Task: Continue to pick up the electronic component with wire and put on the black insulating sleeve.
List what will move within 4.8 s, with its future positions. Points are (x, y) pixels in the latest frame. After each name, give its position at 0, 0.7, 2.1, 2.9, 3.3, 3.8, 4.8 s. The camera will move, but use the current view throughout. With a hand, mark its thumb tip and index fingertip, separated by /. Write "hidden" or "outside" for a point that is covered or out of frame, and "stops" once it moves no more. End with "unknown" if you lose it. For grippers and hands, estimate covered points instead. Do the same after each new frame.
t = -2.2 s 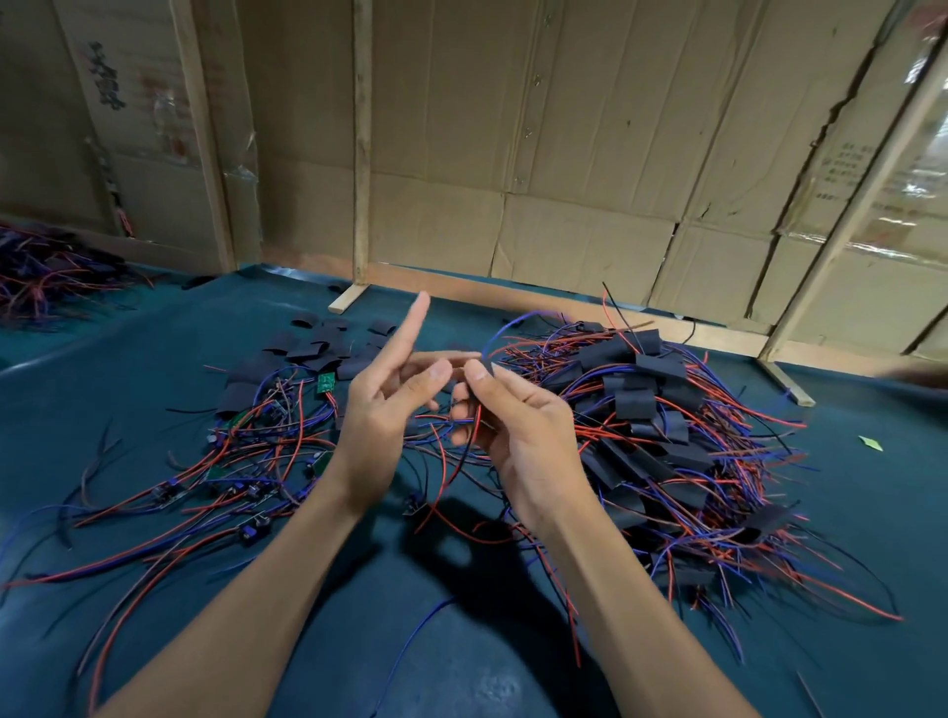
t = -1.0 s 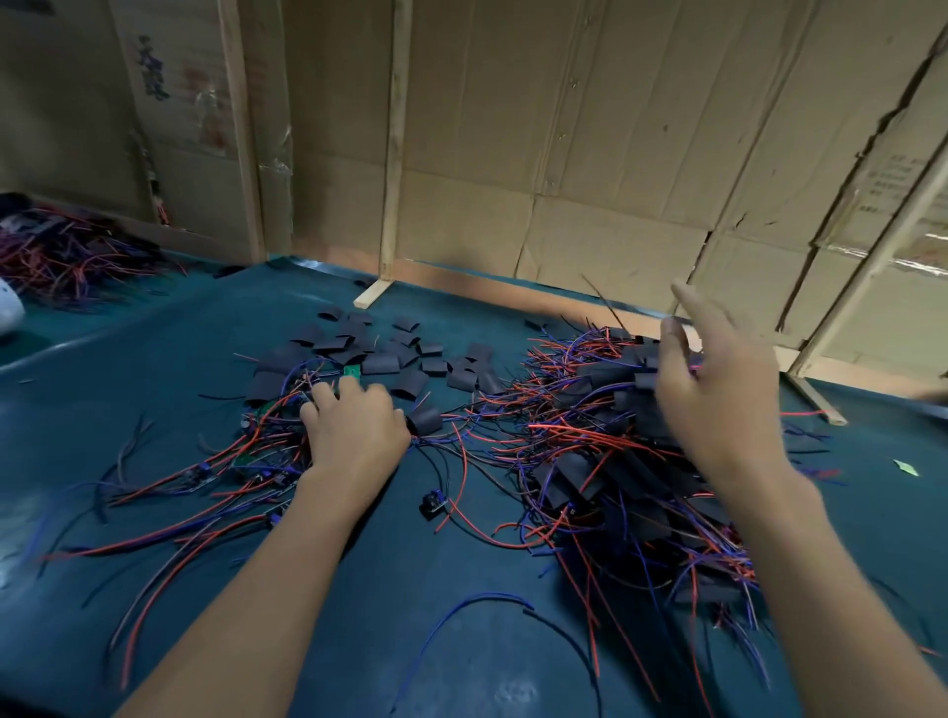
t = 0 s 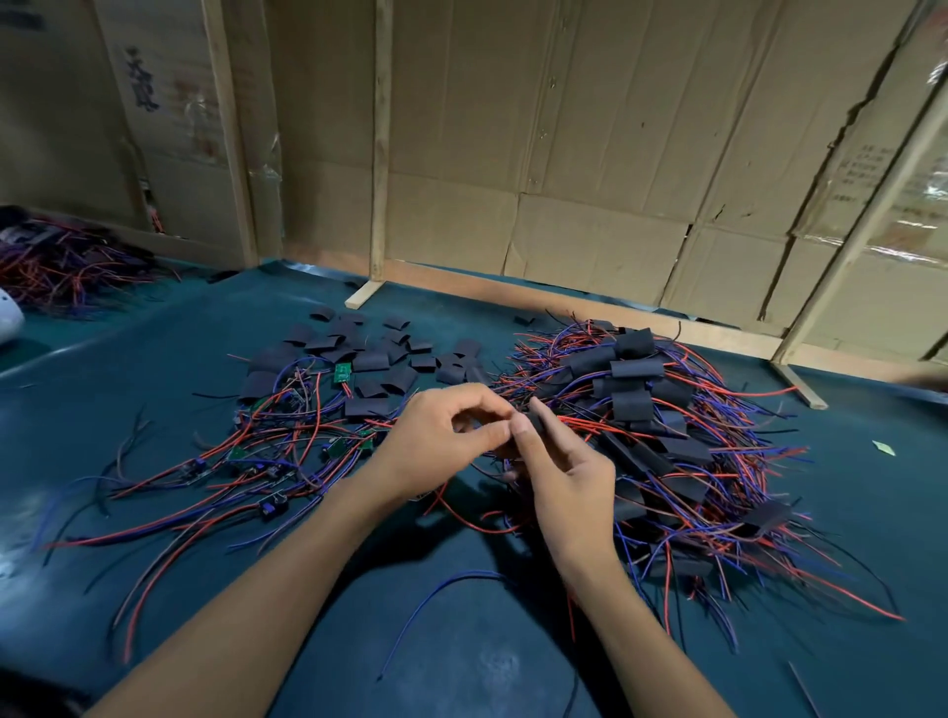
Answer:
black insulating sleeve: (504, 429) (501, 446) (487, 436) (503, 420) (511, 415) (539, 398) (534, 433)
small circuit board with wires: hidden (354, 427) (357, 335) (415, 393) (398, 427) (397, 418) (407, 418)
left hand: (505, 423)/(511, 417) (334, 443)/(334, 456) (365, 336)/(364, 322) (430, 358)/(445, 348) (503, 385)/(506, 404) (491, 381)/(504, 385) (508, 391)/(525, 410)
right hand: (520, 422)/(530, 398) (495, 456)/(490, 432) (490, 445)/(488, 408) (518, 425)/(507, 396) (522, 424)/(511, 398) (548, 413)/(542, 398) (539, 420)/(499, 415)

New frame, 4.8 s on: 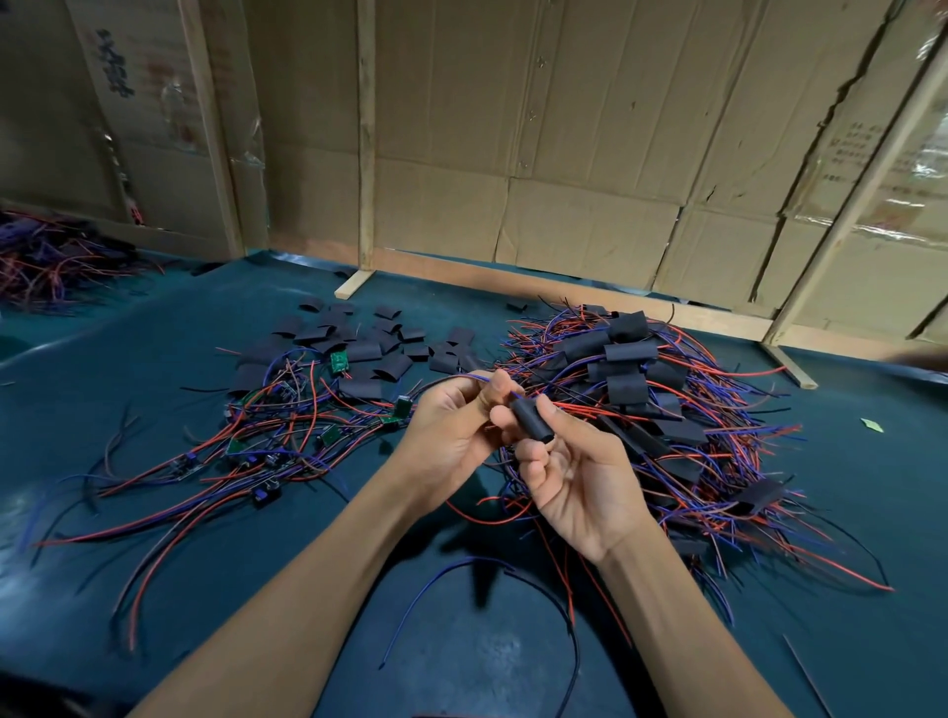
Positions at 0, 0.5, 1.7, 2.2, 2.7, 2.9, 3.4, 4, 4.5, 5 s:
black insulating sleeve: (530, 419) (534, 425) (532, 445) (506, 449) (517, 427) (516, 427) (517, 433) (512, 435) (620, 293) (689, 353)
small circuit board with wires: (401, 407) (412, 404) (400, 368) (436, 345) (511, 391) (514, 389) (517, 402) (512, 421) (620, 288) (692, 353)
left hand: (503, 377)/(521, 396) (518, 398)/(527, 406) (409, 350)/(446, 360) (453, 339)/(459, 348) (509, 386)/(512, 388) (513, 402)/(503, 395) (507, 404)/(514, 393) (509, 410)/(513, 407) (465, 361)/(483, 369) (424, 378)/(429, 354)
right hand: (535, 405)/(495, 401) (533, 409)/(500, 403) (517, 430)/(544, 420) (502, 420)/(497, 435) (519, 408)/(489, 406) (522, 409)/(491, 411) (520, 427)/(520, 432) (506, 433)/(521, 425) (625, 288)/(613, 257) (677, 350)/(697, 348)

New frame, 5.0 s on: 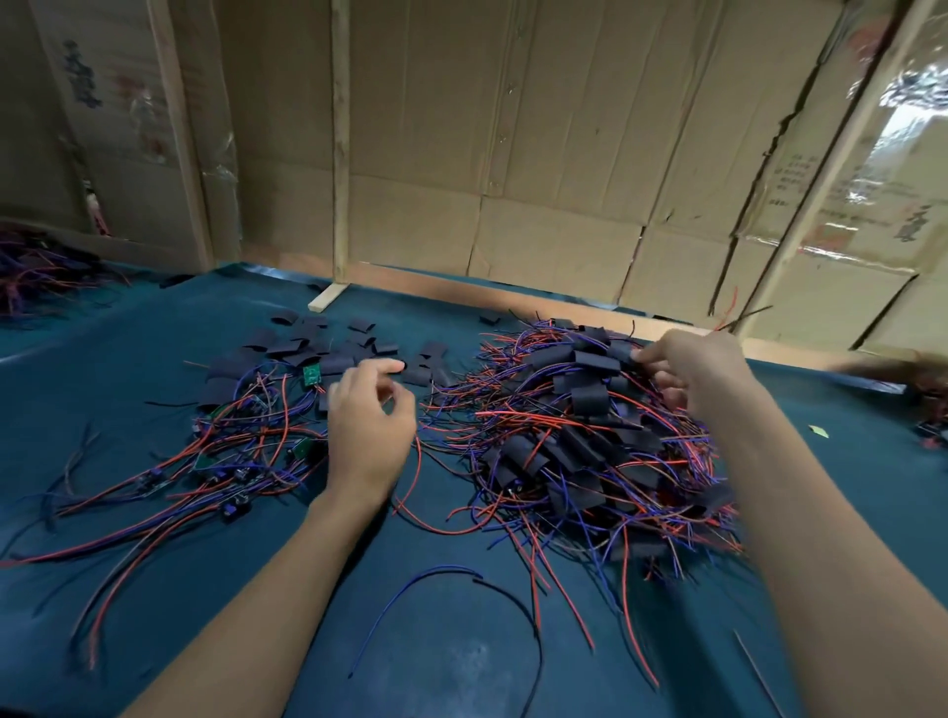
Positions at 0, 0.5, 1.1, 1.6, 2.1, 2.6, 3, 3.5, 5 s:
black insulating sleeve: (326, 401) (399, 416) (485, 434) (464, 439) (471, 439) (474, 429) (499, 420) (471, 439) (542, 400)
small circuit board with wires: hidden hidden hidden hidden (353, 420) (382, 287) (448, 389) (422, 374) (388, 380)
left hand: (395, 390)/(400, 368) (364, 417)/(354, 411) (484, 471)/(485, 407) (288, 444)/(310, 433) (356, 420)/(355, 414) (389, 272)/(401, 271) (438, 375)/(455, 373) (455, 386)/(476, 379) (478, 398)/(481, 364)
right hand: (635, 363)/(654, 361) (702, 336)/(766, 312) (500, 428)/(501, 399) (454, 449)/(479, 414) (459, 449)/(488, 412) (464, 445)/(474, 425) (497, 431)/(507, 421) (476, 449)/(466, 433) (546, 411)/(543, 409)

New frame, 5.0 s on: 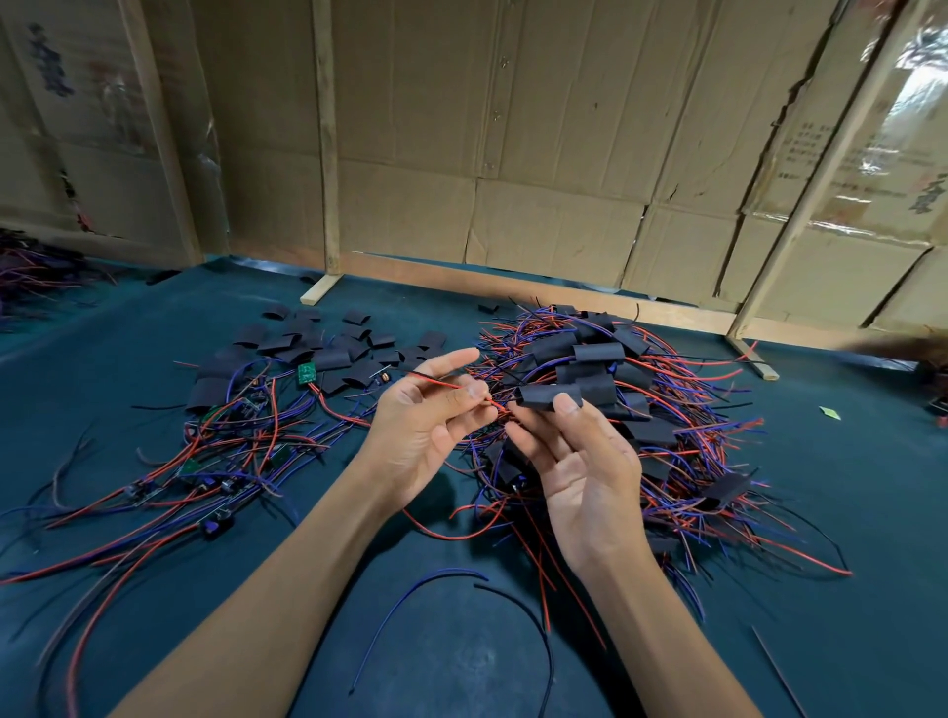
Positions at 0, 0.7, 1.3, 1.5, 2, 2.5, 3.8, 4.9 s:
black insulating sleeve: (548, 397) (529, 400) (582, 389) (589, 388) (554, 388) (543, 393) (555, 401) (625, 330)
small circuit board with wires: (384, 376) (371, 379) (450, 385) (449, 376) (494, 385) (499, 387) (543, 402) hidden
left hand: (479, 392)/(481, 356) (492, 392)/(483, 368) (464, 362)/(485, 374) (449, 364)/(457, 368) (485, 384)/(502, 370) (495, 395)/(502, 372) (519, 415)/(525, 369) (385, 366)/(361, 357)
right hand: (551, 404)/(548, 403) (534, 416)/(544, 403) (583, 401)/(594, 404) (591, 401)/(604, 401) (554, 407)/(576, 397) (543, 407)/(564, 406) (556, 395)/(557, 411) (686, 371)/(641, 377)

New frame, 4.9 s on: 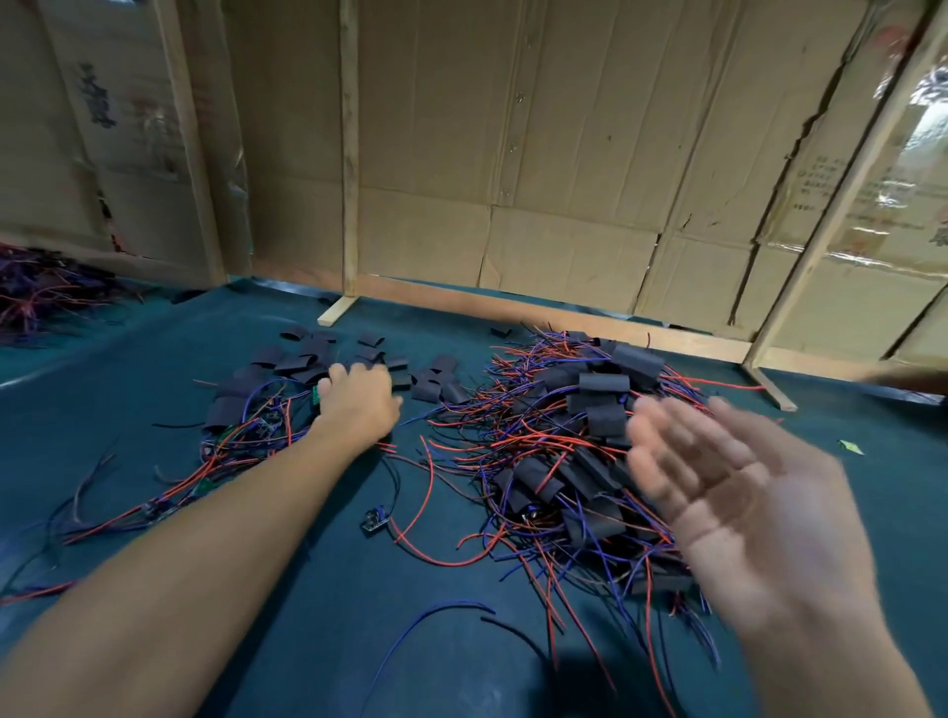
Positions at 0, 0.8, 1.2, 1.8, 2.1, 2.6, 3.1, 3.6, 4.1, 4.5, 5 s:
black insulating sleeve: hidden (507, 463) (541, 471) (537, 470) (533, 473) (527, 472) (522, 464) (537, 448) (501, 472) (533, 459) (518, 466)
small circuit board with curved wires: (376, 520) (376, 520) (382, 464) (374, 417) stops
small circuit board with wires: hidden hidden hidden hidden hidden (302, 376) (383, 285) (402, 372) (400, 395) (391, 447) (383, 438)
left hand: (397, 389)/(374, 379) (421, 495)/(399, 453) (401, 458)/(394, 471) (318, 447)/(297, 422) (299, 472)/(293, 466) (309, 389)/(314, 326) (378, 275)/(383, 245) (416, 374)/(422, 354) (420, 392)/(441, 381) (486, 442)/(509, 448) (489, 441)/(497, 443)
right hand: (697, 408)/(652, 412) (496, 445)/(485, 439) (546, 431)/(512, 425) (547, 432)/(499, 430) (540, 437)/(494, 437) (534, 437)/(489, 436) (525, 439)/(491, 431) (540, 441)/(514, 421) (475, 487)/(485, 437) (515, 460)/(528, 419) (494, 469)/(509, 435)

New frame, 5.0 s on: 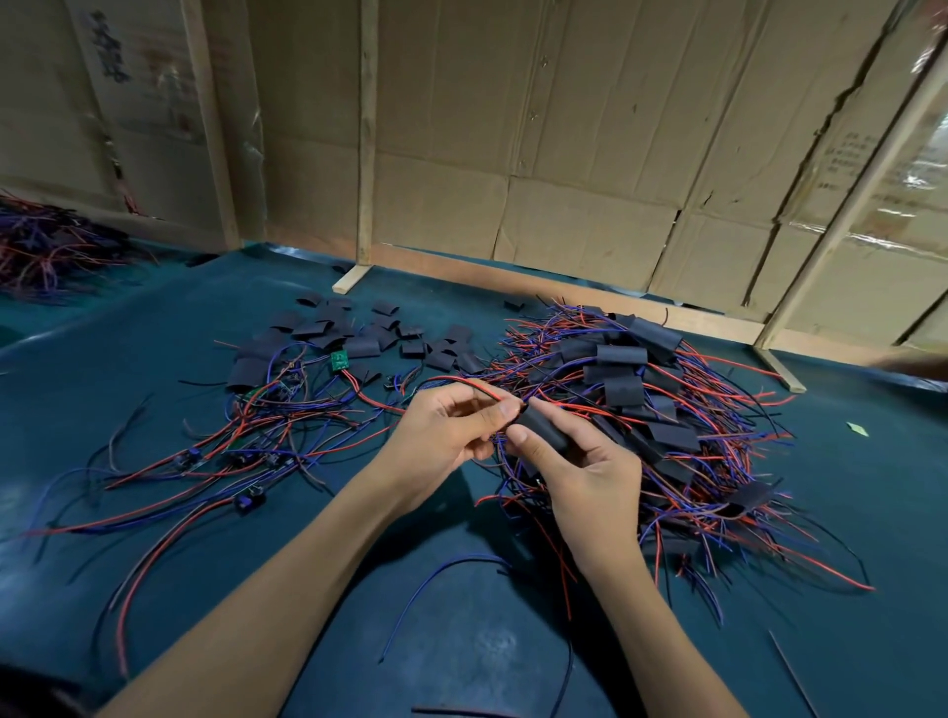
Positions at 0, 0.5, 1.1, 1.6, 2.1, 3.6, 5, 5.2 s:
black insulating sleeve: (539, 429) (588, 426) (605, 422) (572, 422) (526, 452) (560, 393) hidden hidden
small circuit board with wires: (407, 400) (446, 408) (463, 400) (429, 352) (454, 342) (548, 383) hidden hidden
left hand: (510, 405)/(517, 408) (469, 373)/(505, 423) (460, 393)/(474, 417) (442, 354)/(448, 339) (456, 353)/(472, 326) (475, 378)/(490, 362) (402, 383)/(384, 382) (385, 376)/(386, 353)
right hand: (514, 433)/(529, 401) (557, 422)/(564, 411) (574, 414)/(581, 402) (548, 421)/(561, 394) (490, 469)/(518, 398) (531, 390)/(552, 387) (492, 487)/(468, 479) (513, 480)/(488, 467)

